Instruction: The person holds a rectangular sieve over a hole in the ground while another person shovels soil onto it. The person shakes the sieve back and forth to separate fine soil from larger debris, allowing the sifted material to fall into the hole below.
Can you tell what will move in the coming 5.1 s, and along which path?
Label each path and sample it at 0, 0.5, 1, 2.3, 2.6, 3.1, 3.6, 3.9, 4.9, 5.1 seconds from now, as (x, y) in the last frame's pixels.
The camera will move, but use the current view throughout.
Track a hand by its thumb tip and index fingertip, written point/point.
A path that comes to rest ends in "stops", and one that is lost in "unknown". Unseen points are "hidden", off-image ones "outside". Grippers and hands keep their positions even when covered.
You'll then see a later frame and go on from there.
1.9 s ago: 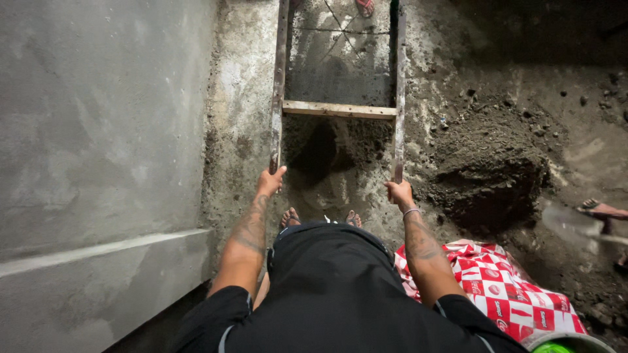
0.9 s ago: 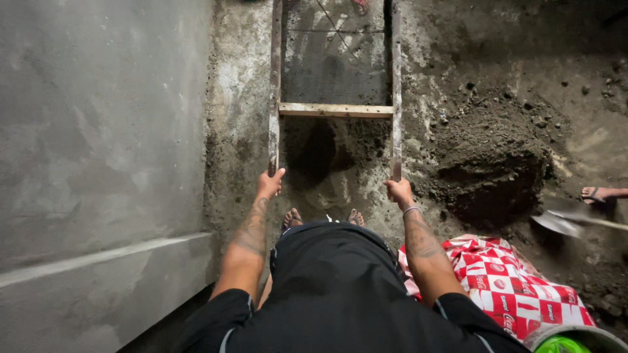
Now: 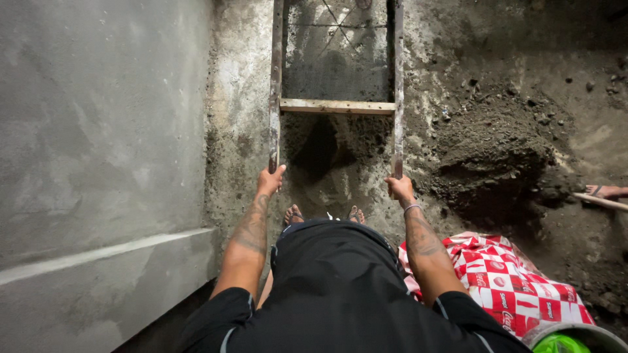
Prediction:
wooden-framed rectangular mesh sieve: (339, 47) (337, 48) (337, 49) (337, 47) (336, 47) (338, 41) (341, 44) (337, 30) (338, 21) (347, 8)
left hand: (287, 165)/(282, 172) (286, 164)/(282, 174) (286, 165)/(282, 174) (285, 163)/(282, 173) (285, 163)/(281, 173) (283, 163)/(279, 171) (289, 173)/(284, 183) (285, 131)/(279, 145) (274, 131)/(280, 140) (264, 77)/(273, 104)
right hand: (384, 178)/(386, 181) (383, 179)/(385, 185) (382, 179)/(386, 184) (383, 178)/(385, 185) (384, 178)/(386, 182) (383, 178)/(385, 181) (385, 184)/(387, 188) (388, 148)/(390, 153) (410, 129)/(399, 147) (425, 90)/(414, 108)

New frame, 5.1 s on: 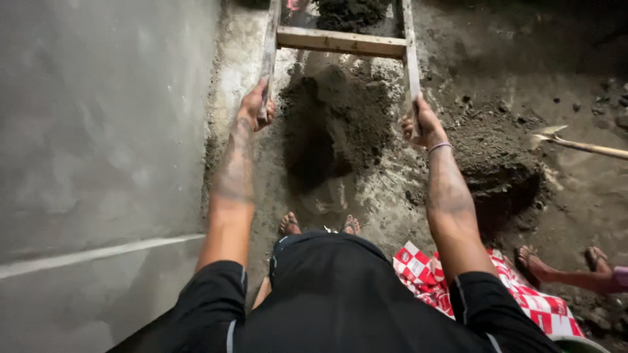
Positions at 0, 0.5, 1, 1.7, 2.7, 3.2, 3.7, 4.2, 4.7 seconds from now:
wooden-framed rectangular mesh sieve: (342, 18) (337, 75) (334, 28) (331, 29) (335, 22) (337, 62) (335, 10) (334, 52) (337, 21)
left hand: (262, 81)/(270, 107) (274, 187)/(281, 205) (259, 108)/(273, 120) (260, 108)/(269, 127) (256, 92)/(269, 117) (269, 184)/(278, 203) (257, 105)/(271, 127) (276, 175)/(275, 178) (265, 138)/(274, 156)
right hand: (415, 97)/(405, 114) (395, 193)/(383, 212) (403, 116)/(395, 132) (399, 113)/(392, 129) (404, 103)/(399, 120) (389, 194)/(385, 214) (403, 113)/(398, 132) (392, 180)/(384, 199) (389, 143)/(390, 154)

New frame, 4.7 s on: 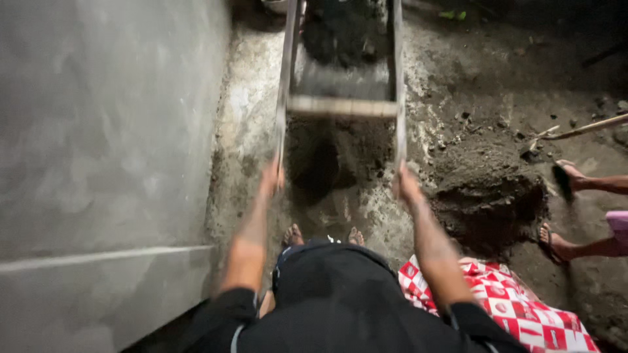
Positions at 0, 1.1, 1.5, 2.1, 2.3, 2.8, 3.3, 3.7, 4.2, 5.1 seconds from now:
wooden-framed rectangular mesh sieve: (344, 49) (341, 102) (338, 82) (342, 114) (342, 103) (343, 90) (344, 91) (345, 77) (342, 80) (337, 90)
left hand: (274, 153)/(282, 171) (277, 215)/(280, 233) (277, 151)/(277, 163) (280, 221)/(282, 239) (282, 194)/(284, 213) (282, 162)/(284, 176) (288, 174)/(287, 195) (277, 147)/(285, 161) (278, 180)/(280, 197) (274, 191)/(279, 210)
right hand: (392, 160)/(392, 172) (392, 223)/(385, 241) (400, 158)/(394, 175) (396, 228)/(388, 244) (397, 201)/(387, 222) (397, 174)/(394, 182) (401, 177)/(392, 199) (411, 155)/(396, 170) (398, 187)/(386, 208) (391, 201)/(384, 217)

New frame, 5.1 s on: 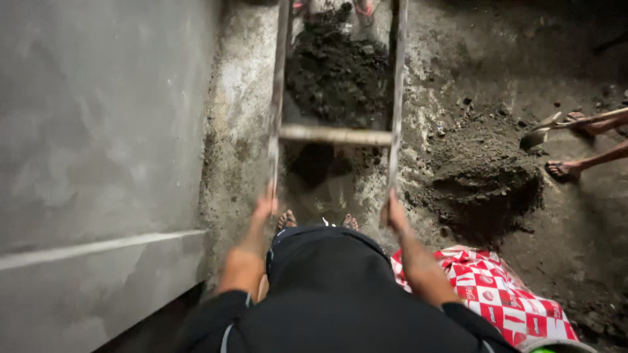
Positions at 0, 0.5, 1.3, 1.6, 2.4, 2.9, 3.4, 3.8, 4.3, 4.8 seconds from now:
wooden-framed rectangular mesh sieve: (341, 67) (346, 47) (348, 48) (344, 85) (350, 52) (349, 56) (345, 72) (350, 43) (345, 62) (354, 38)
left hand: (273, 176)/(278, 195) (276, 153)/(271, 157) (272, 95)/(276, 122) (276, 204)/(281, 225) (286, 157)/(286, 173) (281, 149)/(283, 171) (276, 190)/(277, 204) (283, 148)/(285, 170) (282, 184)/(282, 205) (288, 130)/(284, 149)
right hand: (394, 187)/(386, 203) (399, 174)/(400, 168) (420, 111)/(408, 126) (396, 212)/(386, 229) (401, 185)/(407, 172) (409, 157)/(395, 174) (394, 199)/(386, 214) (402, 155)/(395, 172) (400, 193)/(391, 202) (412, 140)/(406, 155)

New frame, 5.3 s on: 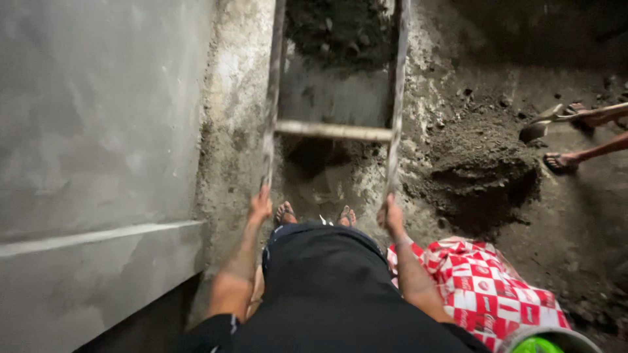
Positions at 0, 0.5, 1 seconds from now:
wooden-framed rectangular mesh sieve: (339, 61) (346, 34) (338, 79)
left hand: (267, 182)/(270, 199) (274, 109)/(275, 141) (267, 197)/(270, 222)
right hand: (391, 189)/(382, 207) (412, 127)/(400, 137) (387, 209)/(374, 224)

